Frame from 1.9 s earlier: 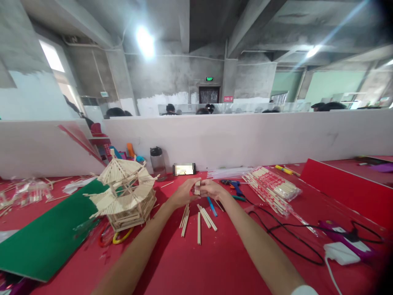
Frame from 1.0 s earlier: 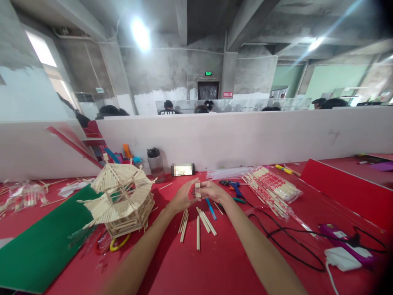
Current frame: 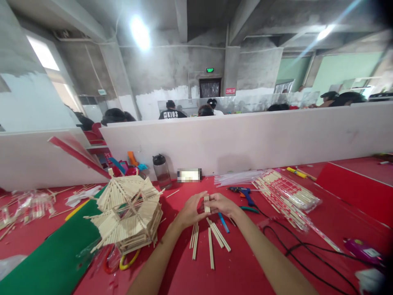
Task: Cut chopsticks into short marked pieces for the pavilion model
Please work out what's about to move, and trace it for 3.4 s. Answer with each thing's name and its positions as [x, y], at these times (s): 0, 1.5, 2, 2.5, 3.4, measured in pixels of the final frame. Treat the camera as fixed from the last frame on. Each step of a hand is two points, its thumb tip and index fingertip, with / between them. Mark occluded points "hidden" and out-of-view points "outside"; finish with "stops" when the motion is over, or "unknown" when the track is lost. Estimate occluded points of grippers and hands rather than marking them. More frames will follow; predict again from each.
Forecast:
small panel of short wooden sticks: [207, 204] [204, 201] [196, 199] [196, 200] [196, 204]
left hand: [209, 214]/[207, 193] [206, 208]/[204, 190] [200, 207]/[197, 192] [200, 207]/[197, 192] [201, 210]/[198, 197]

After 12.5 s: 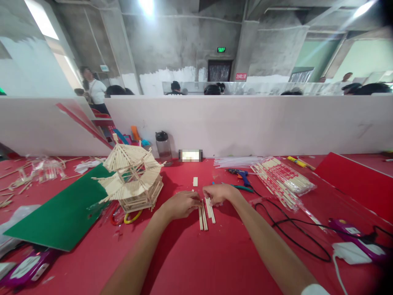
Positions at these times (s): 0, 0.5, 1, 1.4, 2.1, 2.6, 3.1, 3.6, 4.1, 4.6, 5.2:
cut chopstick piece: [201, 217] [201, 217] [201, 217] [201, 217] [201, 206] stops
cut chopstick piece: [204, 217] [206, 217] [206, 217] [206, 217] [205, 209] [205, 206] [205, 206] [206, 207] [207, 209] [205, 205] [205, 205]
left hand: [197, 207]/[204, 208] [200, 207]/[208, 206] [199, 205]/[206, 205] [200, 226]/[206, 206] [208, 221]/[208, 197] [203, 223]/[208, 197] [206, 221]/[204, 202] [213, 224]/[208, 200] [213, 218]/[209, 204] [204, 218]/[205, 202] [200, 219]/[205, 201]
right hand: [213, 206]/[206, 200] [211, 206]/[207, 200] [213, 208]/[212, 207] [212, 210]/[213, 209] [213, 206]/[213, 206] [209, 201]/[208, 201] [210, 197]/[205, 194] [210, 195]/[206, 193] [209, 194]/[203, 194] stops

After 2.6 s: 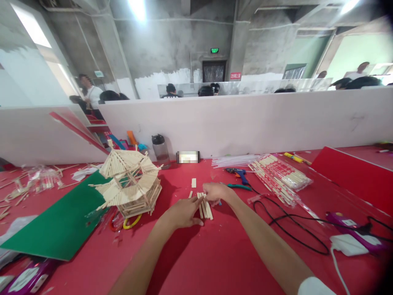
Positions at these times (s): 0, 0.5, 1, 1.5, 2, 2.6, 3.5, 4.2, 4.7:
left hand: [202, 224]/[206, 198] [205, 222]/[203, 203] [212, 225]/[206, 201] [212, 218]/[208, 205] [203, 219]/[203, 203] [199, 220]/[203, 202] [208, 218]/[208, 203] [202, 219]/[206, 201] [202, 218]/[207, 202]
right hand: [208, 202]/[206, 202] [209, 197]/[203, 194] [208, 195]/[204, 194] [207, 195]/[202, 195] [208, 192]/[202, 194] stops

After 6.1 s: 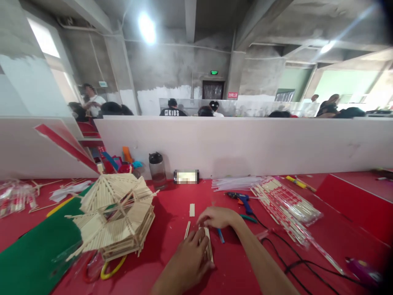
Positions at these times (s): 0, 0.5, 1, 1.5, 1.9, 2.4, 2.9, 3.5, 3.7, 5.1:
cut chopstick piece: hidden hidden [204, 236] [208, 244] [207, 243] [207, 243] [209, 242] [209, 247] stops
cut chopstick piece: [208, 246] [206, 236] [207, 239] [210, 244] [209, 243] [209, 242] [211, 243] [211, 248] stops
cut chopstick piece: [210, 246] [209, 236] [210, 239] [212, 244] [212, 243] [212, 242] [213, 243] [214, 248] stops
left hand: [215, 265]/[212, 239] [211, 264]/[211, 236] [208, 263]/[210, 235] [210, 270]/[211, 237] [206, 266]/[207, 228] [208, 270]/[206, 225] [212, 272]/[209, 224] [215, 269]/[215, 233] stops
right hand: [206, 223]/[197, 225] [205, 219]/[197, 222] [201, 223]/[195, 226] [207, 226]/[197, 226] [211, 224]/[201, 223] [214, 224]/[202, 219] [215, 224]/[202, 221] [265, 202]/[264, 202] [268, 207]/[267, 207] [278, 187]/[274, 184]

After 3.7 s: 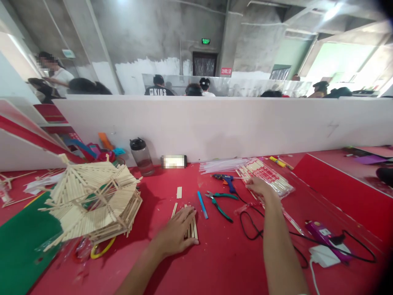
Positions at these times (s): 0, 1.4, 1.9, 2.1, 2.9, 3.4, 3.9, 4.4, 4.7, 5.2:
chopstick pair in red-printed wrapper: hidden [260, 174] [173, 176] [164, 181] [161, 190] [176, 184] [178, 185] [180, 186] [178, 191] [181, 193]
clear plastic wrapper piece: hidden hidden hidden [178, 205] [166, 209] [145, 251] outside [36, 267] [68, 250] [66, 253]
left hand: [197, 243]/[197, 212] [197, 244]/[198, 213] [188, 216]/[190, 202] [178, 208]/[182, 209] [148, 199]/[151, 208] [143, 251]/[144, 252] outside [16, 276]/[15, 274] [65, 240]/[54, 244] [60, 249]/[61, 244]
right hand: [248, 187]/[248, 187] [258, 170]/[255, 167] [184, 182]/[178, 179] [175, 189]/[172, 188] [182, 197]/[180, 197] [193, 190]/[192, 192] [195, 191]/[194, 192] [197, 191]/[197, 193] [195, 194]/[194, 195] [196, 196]/[195, 197]

